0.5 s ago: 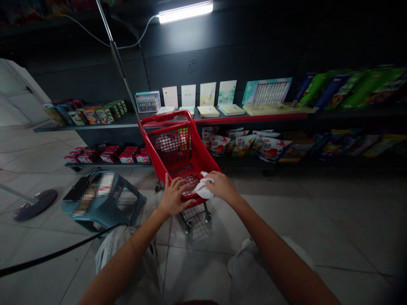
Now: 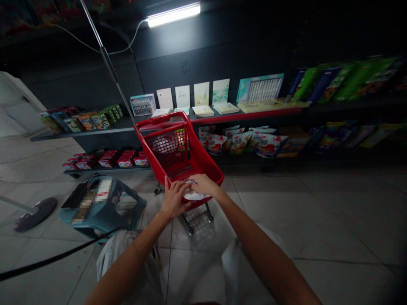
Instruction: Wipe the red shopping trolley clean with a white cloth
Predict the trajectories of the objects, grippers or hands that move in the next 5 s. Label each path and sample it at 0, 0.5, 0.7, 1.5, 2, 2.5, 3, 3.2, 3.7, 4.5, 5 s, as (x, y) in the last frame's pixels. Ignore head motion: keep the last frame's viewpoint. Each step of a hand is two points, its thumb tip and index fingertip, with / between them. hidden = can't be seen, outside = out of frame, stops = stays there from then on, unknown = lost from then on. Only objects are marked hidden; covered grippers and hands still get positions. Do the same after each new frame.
red shopping trolley: (180, 161) (181, 164) (180, 165) (177, 165) (177, 163) (176, 162) (172, 166) (172, 168) (170, 170) (171, 175) (181, 173)
white cloth: (194, 193) (205, 189) (201, 196) (214, 181) (215, 191) (217, 185) (219, 179) (209, 172) (203, 174) (201, 174) (210, 173)
left hand: (191, 201)/(192, 185) (196, 202)/(190, 188) (196, 204)/(191, 189) (194, 200)/(189, 196) (195, 199)/(189, 198) (192, 201)/(189, 200) (184, 206)/(181, 206) (185, 208)/(181, 208) (178, 210)/(174, 214) (172, 211)/(168, 220) (180, 210)/(178, 216)
right hand: (190, 190)/(189, 188) (203, 189)/(203, 187) (202, 193)/(202, 191) (220, 174)/(214, 168) (215, 188)/(219, 185) unknown

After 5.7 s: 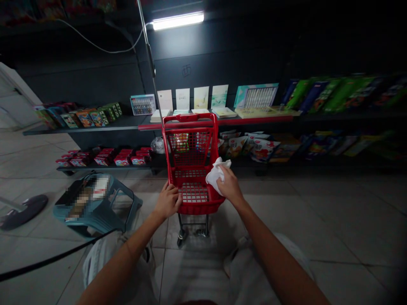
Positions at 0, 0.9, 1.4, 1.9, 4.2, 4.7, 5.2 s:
red shopping trolley: (192, 168) (187, 168) (186, 166) (186, 168) (189, 167) (184, 167) (183, 165)
white cloth: (217, 174) (209, 147) (206, 138) (211, 161) (210, 164) (198, 189) (203, 168)
left hand: (182, 195)/(180, 203) (182, 196)/(178, 207) (187, 208)/(177, 207) (187, 208)/(177, 206) (190, 206)/(180, 204) (185, 205)/(175, 204) (181, 203)/(171, 203)
right hand: (220, 178)/(217, 165) (210, 153)/(211, 140) (204, 147)/(208, 132) (211, 172)/(212, 154) (206, 167)/(204, 168) (207, 185)/(197, 183) (211, 175)/(210, 165)

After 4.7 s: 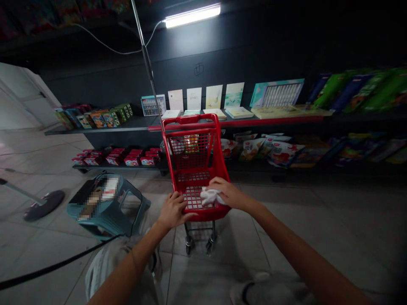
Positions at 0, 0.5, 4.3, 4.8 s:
red shopping trolley: (196, 171) (194, 169) (201, 179) (203, 181)
white cloth: (211, 197) (217, 174) (202, 164) (180, 150)
left hand: (196, 214)/(185, 211) (192, 210)/(181, 210) (180, 186)/(176, 164) unknown
right hand: (221, 192)/(209, 190) (225, 181)/(225, 171) (207, 165)/(205, 159) (183, 161)/(178, 150)

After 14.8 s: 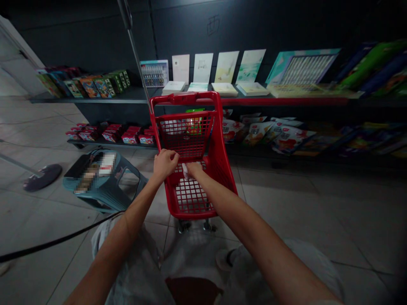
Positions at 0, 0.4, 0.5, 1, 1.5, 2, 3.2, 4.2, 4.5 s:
red shopping trolley: (192, 161) (193, 160) (191, 160) (191, 157) (194, 156) (193, 154) stops
white cloth: (186, 171) (180, 189) (178, 198) (203, 201) (187, 198) (185, 197) (207, 169) (209, 155) (208, 151)
left hand: (177, 155)/(179, 158) (177, 154)/(179, 157) (175, 152)/(178, 156) (175, 150)/(178, 154) (182, 174)/(184, 175) (185, 187)/(178, 196) (185, 190)/(181, 195) (179, 195)/(175, 200) (181, 195)/(174, 192)

